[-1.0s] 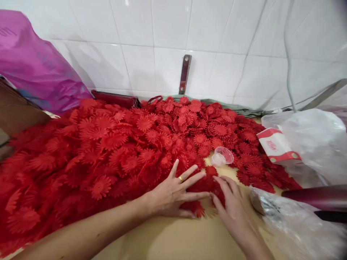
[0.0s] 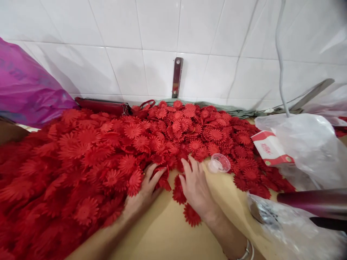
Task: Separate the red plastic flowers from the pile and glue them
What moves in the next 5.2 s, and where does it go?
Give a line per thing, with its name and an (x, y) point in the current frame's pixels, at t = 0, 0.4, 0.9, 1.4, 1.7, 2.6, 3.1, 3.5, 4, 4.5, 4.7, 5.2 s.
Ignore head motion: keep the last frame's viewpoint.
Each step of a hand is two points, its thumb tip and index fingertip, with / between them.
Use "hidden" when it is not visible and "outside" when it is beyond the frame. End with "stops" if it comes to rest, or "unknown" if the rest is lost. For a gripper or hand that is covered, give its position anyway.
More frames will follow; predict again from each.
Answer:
red plastic flower: hidden hidden hidden (190, 176) (188, 175) (188, 172) (188, 170) (188, 173) (206, 197) (195, 202) stops
red plastic flower: hidden hidden hidden hidden hidden hidden hidden (199, 168) (203, 174) stops
red plastic flower: hidden hidden hidden hidden hidden hidden hidden hidden hidden hidden (203, 152) (219, 188)
bunch of red plastic flowers: (176, 181) (177, 191) (168, 194) hidden hidden hidden hidden hidden hidden hidden hidden hidden
left hand: (160, 182)/(165, 169) (175, 201)/(179, 182) (225, 254)/(222, 220) (183, 176)/(191, 167) (185, 168)/(186, 161) (168, 164)/(163, 151) (183, 174)/(186, 165) (182, 173)/(187, 168) (201, 196)/(210, 194) (193, 179)/(199, 169) (199, 189)/(204, 180) (196, 187)/(202, 178)
right hand: (184, 174)/(182, 160) (187, 182)/(183, 173) (194, 187)/(185, 176) (200, 181)/(190, 179) (196, 177)/(188, 173) (181, 160)/(173, 162) (197, 144)/(194, 143) (202, 184)/(194, 181) (215, 161)/(213, 158) (200, 148)/(197, 147) (202, 147)/(197, 145) (230, 188)/(237, 185)

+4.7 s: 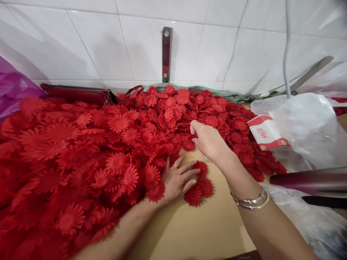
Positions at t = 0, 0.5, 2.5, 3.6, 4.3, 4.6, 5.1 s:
white glue wad: hidden hidden (213, 151) (226, 144) (199, 171) (224, 169) (232, 184)
red plastic flower: (198, 142) (215, 177) stops
red plastic flower: hidden (228, 177) (222, 197) stops
left hand: (195, 179)/(200, 169) (192, 178)/(198, 168) (196, 193)/(198, 174) (190, 178)/(192, 164) (184, 173)/(190, 162) stops
right hand: (197, 136)/(191, 135) (226, 176)/(233, 172) (218, 147)/(217, 151) (232, 144)/(236, 148) (206, 171)/(205, 177) (228, 172)/(228, 173) (238, 186)/(238, 186)

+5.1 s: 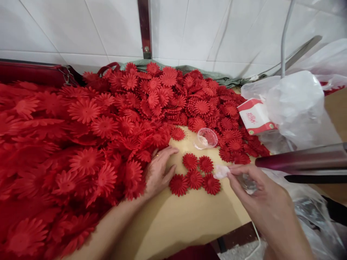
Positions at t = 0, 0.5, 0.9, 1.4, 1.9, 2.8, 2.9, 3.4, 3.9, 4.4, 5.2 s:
white glue wad: (221, 172) (208, 178) (193, 180) (179, 186) (181, 188) (181, 188) (181, 188) (181, 188) (181, 188) (181, 188) (181, 164)
red plastic flower: (211, 184) (211, 184) (211, 184) (211, 184) (211, 184) (211, 184) (211, 184) (211, 184) (211, 184) (209, 209) (207, 212)
red plastic flower: (177, 134) (177, 134) (177, 134) (177, 134) (177, 134) (177, 134) (177, 134) (179, 138) (177, 160) (182, 165) (181, 166)
red plastic flower: hidden hidden hidden hidden hidden hidden hidden (230, 148) (228, 174) (221, 188) (221, 188)
left hand: (173, 165)/(179, 152) (172, 164)/(178, 152) (168, 161)/(176, 150) (168, 160)/(176, 150) (171, 163)/(180, 156) (170, 161)/(177, 153) (170, 158)/(175, 146) (180, 153)/(181, 142) (177, 168)/(177, 167) (180, 171)/(181, 169) (171, 162)/(178, 155)
right hand: (228, 174)/(228, 174) (215, 182)/(213, 182) (199, 183)/(196, 184) (189, 186)/(182, 184) (221, 150)/(226, 144) (218, 156)/(222, 143) (216, 156)/(222, 143) (229, 155)/(230, 139) (228, 170)/(223, 157) (211, 197)/(208, 185) (185, 169)/(180, 166)

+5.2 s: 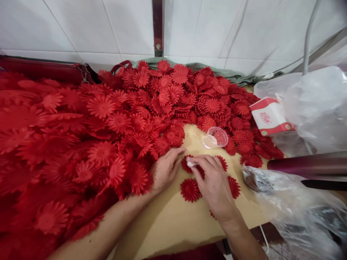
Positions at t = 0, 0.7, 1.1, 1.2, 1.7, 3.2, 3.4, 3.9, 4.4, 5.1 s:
white glue wad: (191, 162) (196, 179) (215, 192) (231, 199) (217, 210) (223, 163) (211, 167) (213, 169) (209, 168) (188, 166)
left hand: (180, 159)/(187, 152) (178, 161)/(187, 152) (178, 161)/(186, 152) (178, 161)/(186, 152) (179, 160)/(186, 152) (179, 161)/(186, 152) (178, 161)/(186, 152) (174, 163)/(186, 151) (174, 164)/(186, 152) (183, 171)/(190, 155)
right hand: (194, 167)/(189, 163) (200, 183)/(194, 179) (222, 199)/(216, 190) (235, 207)/(230, 198) (224, 217)/(217, 210) (226, 167)/(221, 161) (215, 172)/(211, 164) (215, 174)/(211, 168) (214, 171)/(210, 165) (195, 169)/(188, 165)

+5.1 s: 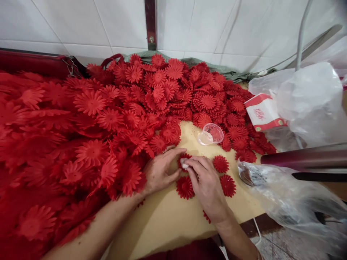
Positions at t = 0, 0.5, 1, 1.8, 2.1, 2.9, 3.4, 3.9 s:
white glue wad: (184, 163) (188, 184) (228, 181) (231, 193) (232, 184) (229, 208) (213, 198) (229, 182)
red plastic flower: (208, 214) (208, 214) (208, 214) (208, 214) (208, 214) (208, 214) (201, 199) (197, 201)
left hand: (179, 168)/(186, 152) (178, 167)/(186, 152) (190, 195)/(192, 167) (190, 194)/(192, 173) (190, 194)/(191, 172) (197, 214)/(201, 181) (193, 210)/(199, 169) (181, 160)/(181, 146)
right hand: (191, 167)/(184, 162) (191, 190)/(183, 184) (233, 188)/(230, 181) (234, 201)/(230, 192) (235, 194)/(234, 188) (229, 217)/(225, 207) (217, 205)/(213, 199) (232, 187)/(227, 177)

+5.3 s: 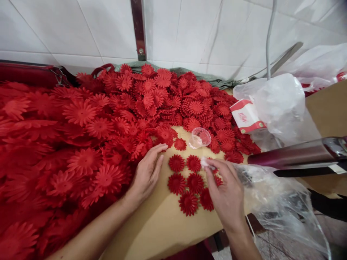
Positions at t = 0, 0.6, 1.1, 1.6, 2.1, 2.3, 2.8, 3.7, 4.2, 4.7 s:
white glue wad: (205, 162) (178, 179) (190, 199) (209, 150) stops
red plastic flower: (188, 203) (188, 203) (188, 203) (188, 203) (188, 203) (188, 203) (188, 203) (197, 185) (159, 148) hidden
left hand: (163, 156)/(168, 148) (163, 162)/(173, 158) (165, 163)/(173, 159) (165, 164)/(173, 160) (166, 163)/(172, 156) (164, 162)/(170, 152) (176, 177)/(182, 171) (182, 176)/(187, 166) (148, 128)/(171, 130) (146, 108)/(141, 90)
right hand: (209, 169)/(205, 163) (185, 184)/(180, 180) (196, 204)/(190, 201) (211, 153)/(207, 150) (184, 167)/(181, 157) (175, 160)/(172, 145) (199, 188)/(198, 179) (194, 192)/(195, 174) (188, 174)/(190, 143) (178, 204)/(199, 173)

